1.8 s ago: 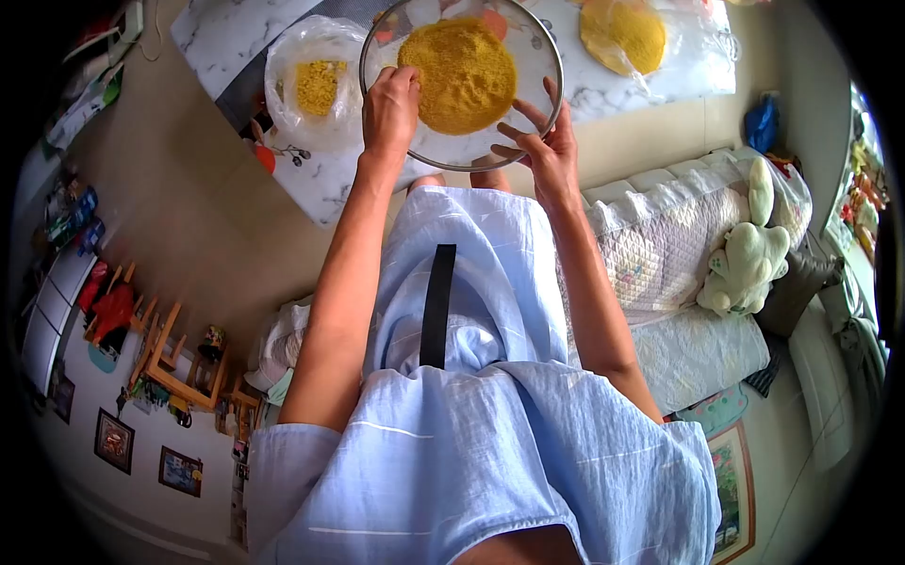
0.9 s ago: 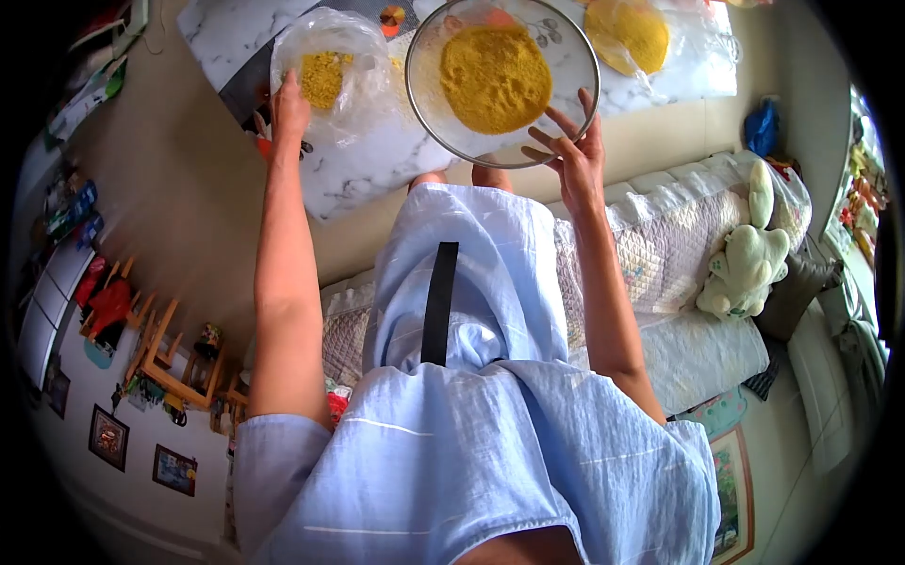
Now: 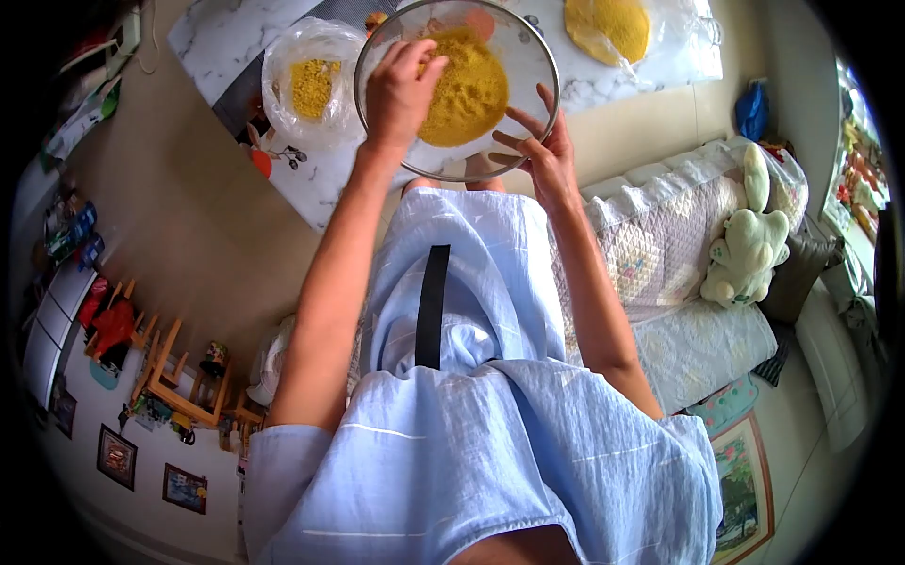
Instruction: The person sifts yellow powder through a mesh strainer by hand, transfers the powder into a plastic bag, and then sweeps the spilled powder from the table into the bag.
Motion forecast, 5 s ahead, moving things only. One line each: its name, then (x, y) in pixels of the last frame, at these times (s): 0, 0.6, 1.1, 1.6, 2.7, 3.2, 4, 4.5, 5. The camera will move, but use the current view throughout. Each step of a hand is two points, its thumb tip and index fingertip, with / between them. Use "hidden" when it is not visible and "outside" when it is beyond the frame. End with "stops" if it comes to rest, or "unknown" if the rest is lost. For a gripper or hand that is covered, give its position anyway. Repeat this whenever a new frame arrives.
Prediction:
round metal mesh strainer: (457, 90) (431, 87) (440, 83) (478, 80) (454, 81) (459, 62) (455, 59) (466, 61) (522, 34)
left hand: (440, 60)/(433, 46) (444, 36)/(442, 27) (398, 41)/(396, 34) (295, 98)/(294, 85) (480, 116)/(488, 90) (426, 98)/(464, 72) (472, 101)/(504, 76) (432, 62)/(468, 37) (439, 33)/(418, 1)
right hand: (520, 147)/(539, 93) (499, 144)/(520, 84) (503, 137)/(521, 83) (535, 139)/(556, 92) (509, 140)/(534, 91) (509, 122)/(534, 76) (508, 120)/(533, 74) (526, 117)/(544, 70) (596, 60)/(594, 36)

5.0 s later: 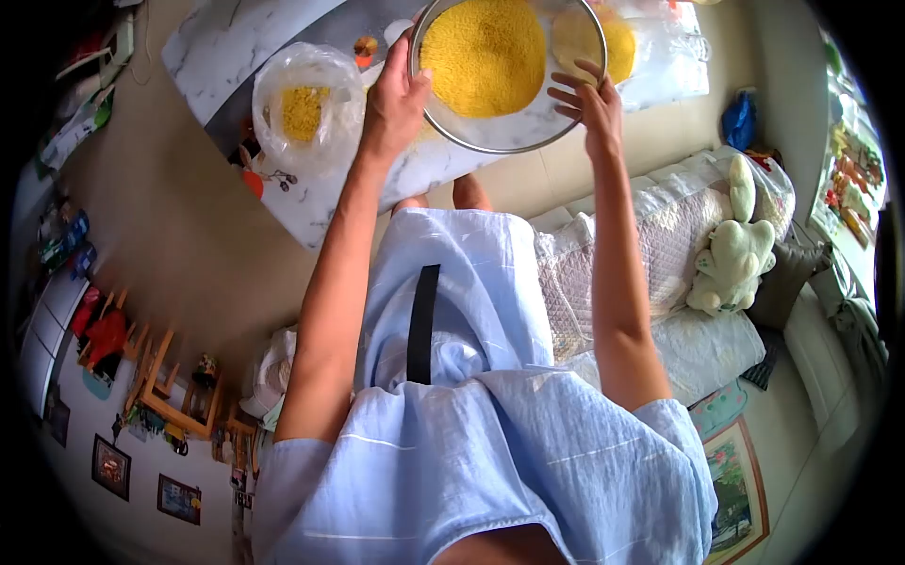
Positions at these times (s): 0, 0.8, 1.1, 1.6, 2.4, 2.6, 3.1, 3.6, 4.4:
round metal mesh strainer: (508, 65) (427, 51) (418, 43) (417, 49) (416, 65) (425, 73) (428, 72) (435, 77) (428, 82)
left hand: (427, 68)/(407, 34) (359, 72)/(349, 58) (334, 81)/(326, 61) (342, 80)/(334, 64) (365, 124)/(339, 83) (371, 135)/(348, 93) (377, 141)/(349, 97) (385, 138)/(358, 98) (381, 149)/(350, 105)
right hand: (579, 88)/(578, 63) (527, 65)/(537, 32) (502, 58)/(511, 28) (506, 72)/(509, 38) (502, 73)/(499, 35) (426, 123)/(412, 121) (409, 78)/(404, 62) (397, 41)/(395, 19) (422, 79)/(405, 59)

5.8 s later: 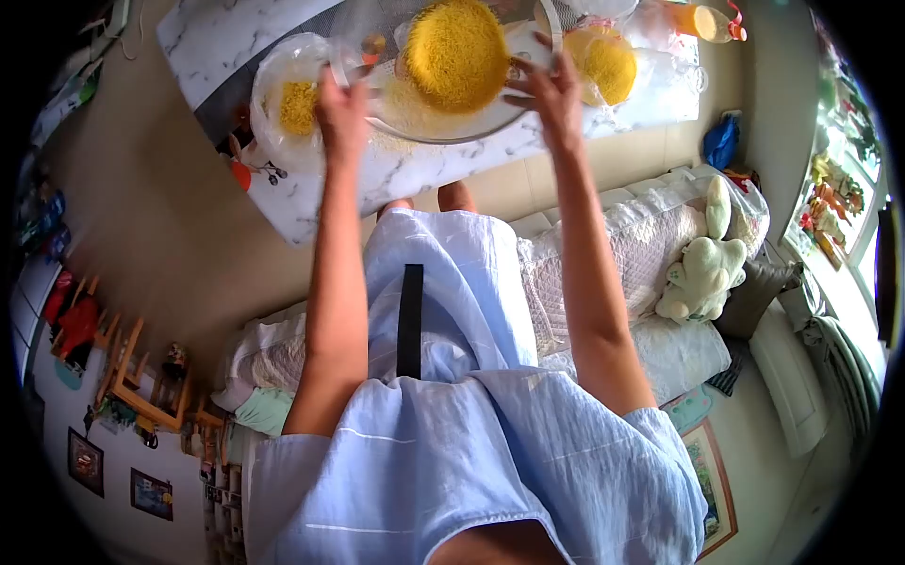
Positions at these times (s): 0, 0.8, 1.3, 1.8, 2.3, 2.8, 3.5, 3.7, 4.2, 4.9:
round metal mesh strainer: (445, 59) (460, 70) (425, 80) (435, 92) (493, 109) (488, 190) (440, 207) (450, 191) (497, 166) (444, 148)
left hand: (361, 83)/(353, 62) (383, 105)/(375, 84) (343, 110)/(348, 97) (367, 108)/(358, 102) (365, 157)/(353, 119) (391, 211)/(365, 151) (395, 137)/(402, 117) (349, 166)/(354, 139) (296, 106)/(296, 98) (286, 138)/(280, 106)
right hand: (526, 72)/(538, 38) (529, 89)/(533, 58) (504, 108)/(511, 72) (507, 128)/(519, 90) (580, 191)/(612, 136) (580, 294)/(646, 219) (538, 292)/(592, 217) (534, 278)/(584, 208) (543, 244)/(584, 198) (508, 219)/(546, 176)

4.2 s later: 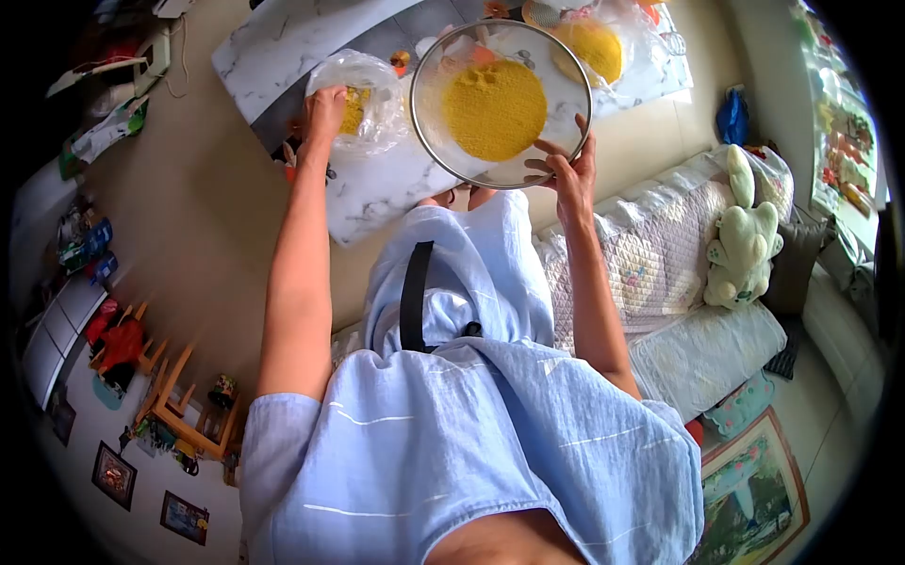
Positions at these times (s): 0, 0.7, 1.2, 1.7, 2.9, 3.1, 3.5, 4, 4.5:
round metal mesh strainer: (501, 103) (457, 91) (492, 75) (498, 61) (621, 95) (632, 89) (622, 71) (625, 68) (624, 59)
clear plastic bag full of yellow powder: (597, 48) (597, 48) (597, 48) (597, 48) (597, 48) (597, 48) (593, 46) (610, 41) (610, 31)
left hand: (344, 92)/(343, 88) (335, 118)/(330, 95) (345, 114)/(345, 99) (346, 161)/(351, 152) (546, 50)/(547, 43) (575, 43)/(578, 32) (555, 33)/(551, 32) (622, 31)/(623, 23) outside
right hand: (552, 160)/(578, 120) (517, 142)/(539, 103) (533, 125)/(552, 94) (543, 103)/(562, 76) (661, 132)/(671, 111) (677, 116)/(680, 96) (664, 92)/(656, 80) (667, 84)/(656, 78) (669, 67)/(657, 59)

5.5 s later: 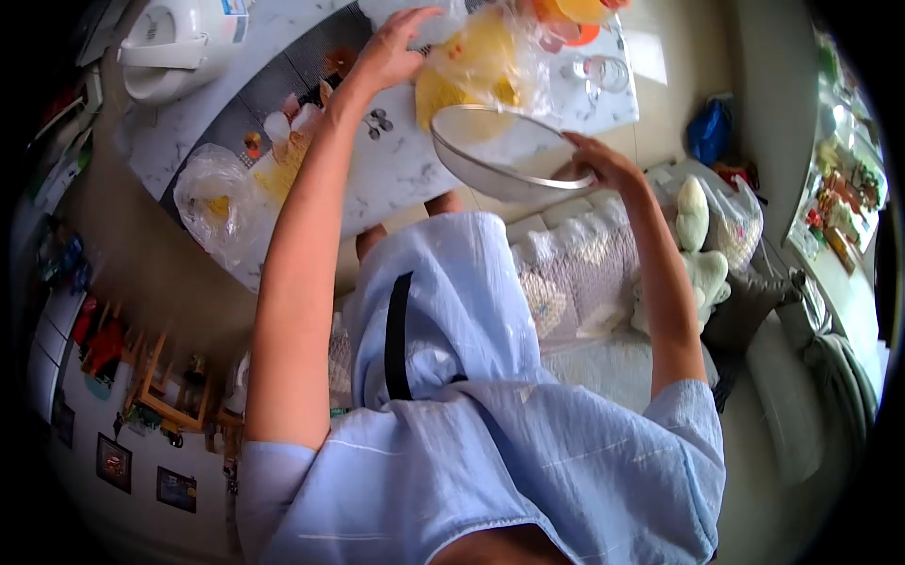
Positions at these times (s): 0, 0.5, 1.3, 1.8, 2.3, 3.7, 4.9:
round metal mesh strainer: (512, 153) (500, 224) (346, 65) (363, 63) (399, 49) (321, 82) (288, 120)
empty crumpled translucent plastic bag: (407, 17) (377, 48) (286, 139) (303, 124) (315, 119) (293, 145) (285, 212)
small beige scoop: hidden outside outside outside outside (372, 167) (371, 160)
left hand: (425, 49)/(434, 16) (367, 66)/(372, 56) (301, 172)/(282, 158) (317, 135)/(298, 123) (314, 134)/(302, 131) (329, 246)/(315, 235) (281, 238)/(264, 230)
right hand: (576, 163)/(562, 136) (537, 239)/(521, 189) (389, 101)/(405, 66) (424, 33)/(438, 28) outside (346, 168)/(334, 161) (328, 110)/(323, 100)

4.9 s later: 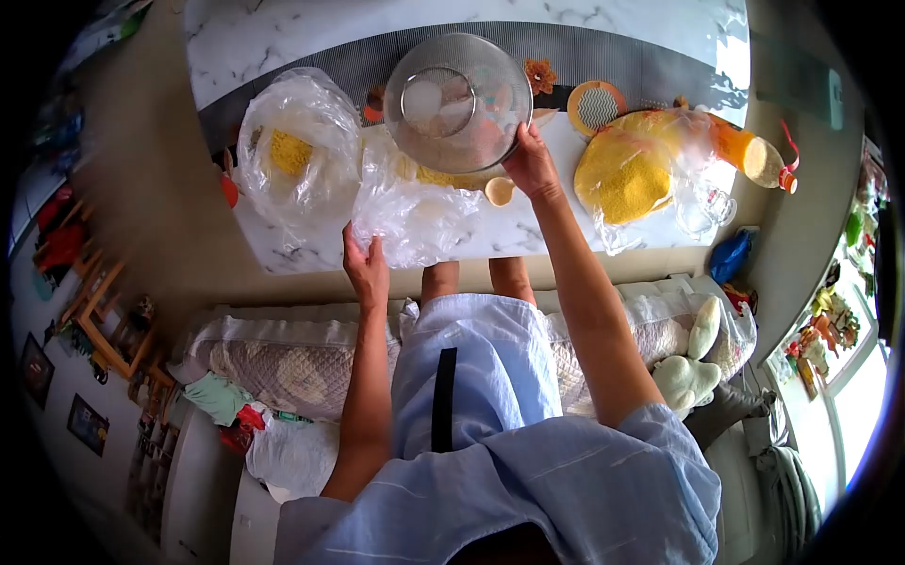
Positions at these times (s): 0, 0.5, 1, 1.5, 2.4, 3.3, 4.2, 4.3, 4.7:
round metal mesh strainer: (458, 103) (436, 97) (499, 86) (458, 135) (424, 165) (367, 204) (546, 115) (548, 107) (443, 175)
empty crumpled translucent plastic bag: (410, 212) (419, 216) (416, 198) (414, 236) stops
left hand: (375, 237)/(354, 217) (381, 240)/(364, 221) (379, 223)/(346, 202) (314, 231)/(339, 158) (284, 300)/(289, 243) (256, 274)/(270, 231) (379, 276)/(389, 262) (389, 268)/(400, 253) (335, 199)/(358, 202)
right hand: (522, 124)/(510, 107) (523, 117)/(510, 103) (581, 137)/(567, 116) (598, 194)/(606, 153) (664, 286)/(713, 260) (566, 203)/(553, 172) (606, 153)/(592, 138) (592, 164)/(575, 148) (569, 196)/(521, 190)

